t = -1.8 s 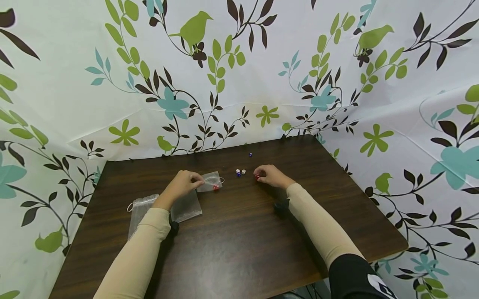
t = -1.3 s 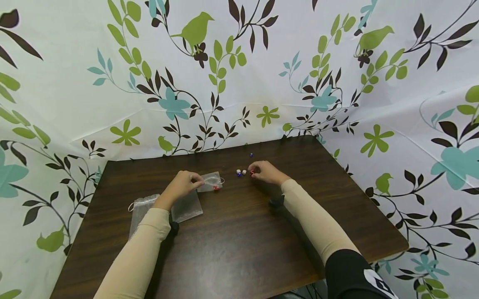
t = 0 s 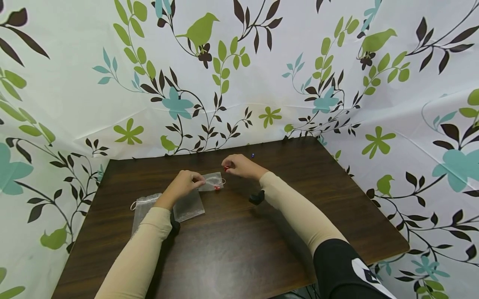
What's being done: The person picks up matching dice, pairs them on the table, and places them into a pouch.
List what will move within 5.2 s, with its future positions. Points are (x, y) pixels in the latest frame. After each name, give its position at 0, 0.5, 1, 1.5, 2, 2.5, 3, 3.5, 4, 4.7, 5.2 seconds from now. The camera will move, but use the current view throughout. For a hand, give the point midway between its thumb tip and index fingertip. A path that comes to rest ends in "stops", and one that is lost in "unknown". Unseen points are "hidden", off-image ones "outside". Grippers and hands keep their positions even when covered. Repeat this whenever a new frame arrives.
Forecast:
red die: (226, 169) (214, 167) (212, 178) (209, 190) (208, 187) (209, 186) (211, 194) (211, 194) (211, 194) (211, 193) (210, 189)
left hand: (201, 185) (201, 184) (200, 184) (199, 184) (198, 180) (196, 170) (196, 168) (193, 166) (189, 165) (187, 164) (181, 161)
right hand: (221, 169) (209, 168) (204, 169) (210, 183) (213, 182) (213, 170) (217, 169) (219, 168) (223, 165) (225, 163) (225, 159)

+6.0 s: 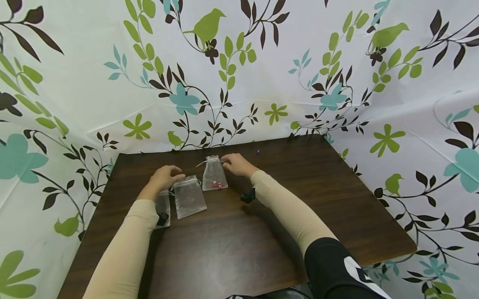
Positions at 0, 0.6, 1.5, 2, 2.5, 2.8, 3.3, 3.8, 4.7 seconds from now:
sheer white drawstring pouch: (189, 197) (189, 197) (193, 162) (192, 171) (192, 180) stops
left hand: (178, 173) (177, 185) (180, 157) (183, 172) (181, 183) stops
right hand: (219, 162) (215, 166) (194, 163) (196, 171) (196, 181) (197, 183) (202, 175) (228, 157) (258, 149)

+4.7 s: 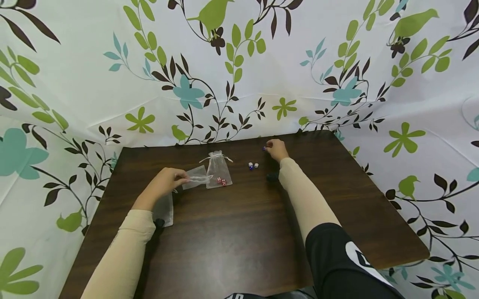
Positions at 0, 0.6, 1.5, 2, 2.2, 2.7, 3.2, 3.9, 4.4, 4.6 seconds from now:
blue die: (265, 148) (263, 147) (269, 152) (271, 163) (272, 166) (273, 167) (273, 168) hidden hidden hidden
right hand: (265, 146) (262, 146) (267, 151) (268, 162) (269, 166) (269, 168) (269, 168) (259, 163) (248, 168) (247, 169)

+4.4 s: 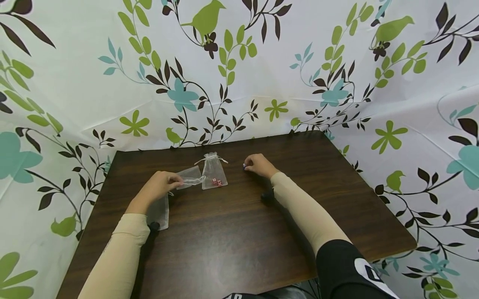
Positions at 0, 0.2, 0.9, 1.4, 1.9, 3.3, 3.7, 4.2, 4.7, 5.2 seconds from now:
blue die: (245, 169) (245, 169) (244, 167) (248, 161) (263, 158) (267, 165) (267, 165) (265, 165) stops
right hand: (242, 168) (241, 169) (241, 168) (246, 162) (260, 158) (266, 166) (266, 166) (263, 167) stops

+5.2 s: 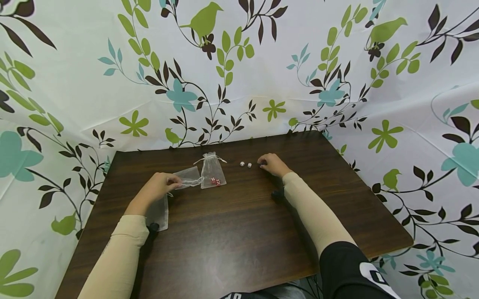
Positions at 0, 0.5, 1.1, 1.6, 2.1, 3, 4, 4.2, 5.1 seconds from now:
blue die: (260, 164) (252, 160) (235, 155) (213, 154) (195, 161) (188, 188) stops
right hand: (258, 166) (249, 160) (230, 155) (208, 156) (188, 163) (182, 171) (196, 167) (203, 165) (248, 158)

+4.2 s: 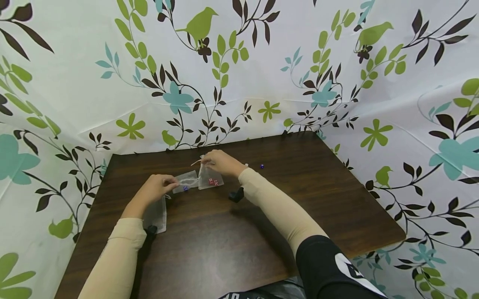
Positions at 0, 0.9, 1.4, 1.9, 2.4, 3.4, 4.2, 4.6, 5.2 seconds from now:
blue die: (262, 166) (262, 166) (261, 165) (262, 165) (263, 166) (258, 163) (242, 157) (229, 156) (210, 156)
right hand: (200, 166) (244, 158) (257, 164) (259, 165) (259, 166) (255, 163) (238, 157) (223, 156) (204, 157)

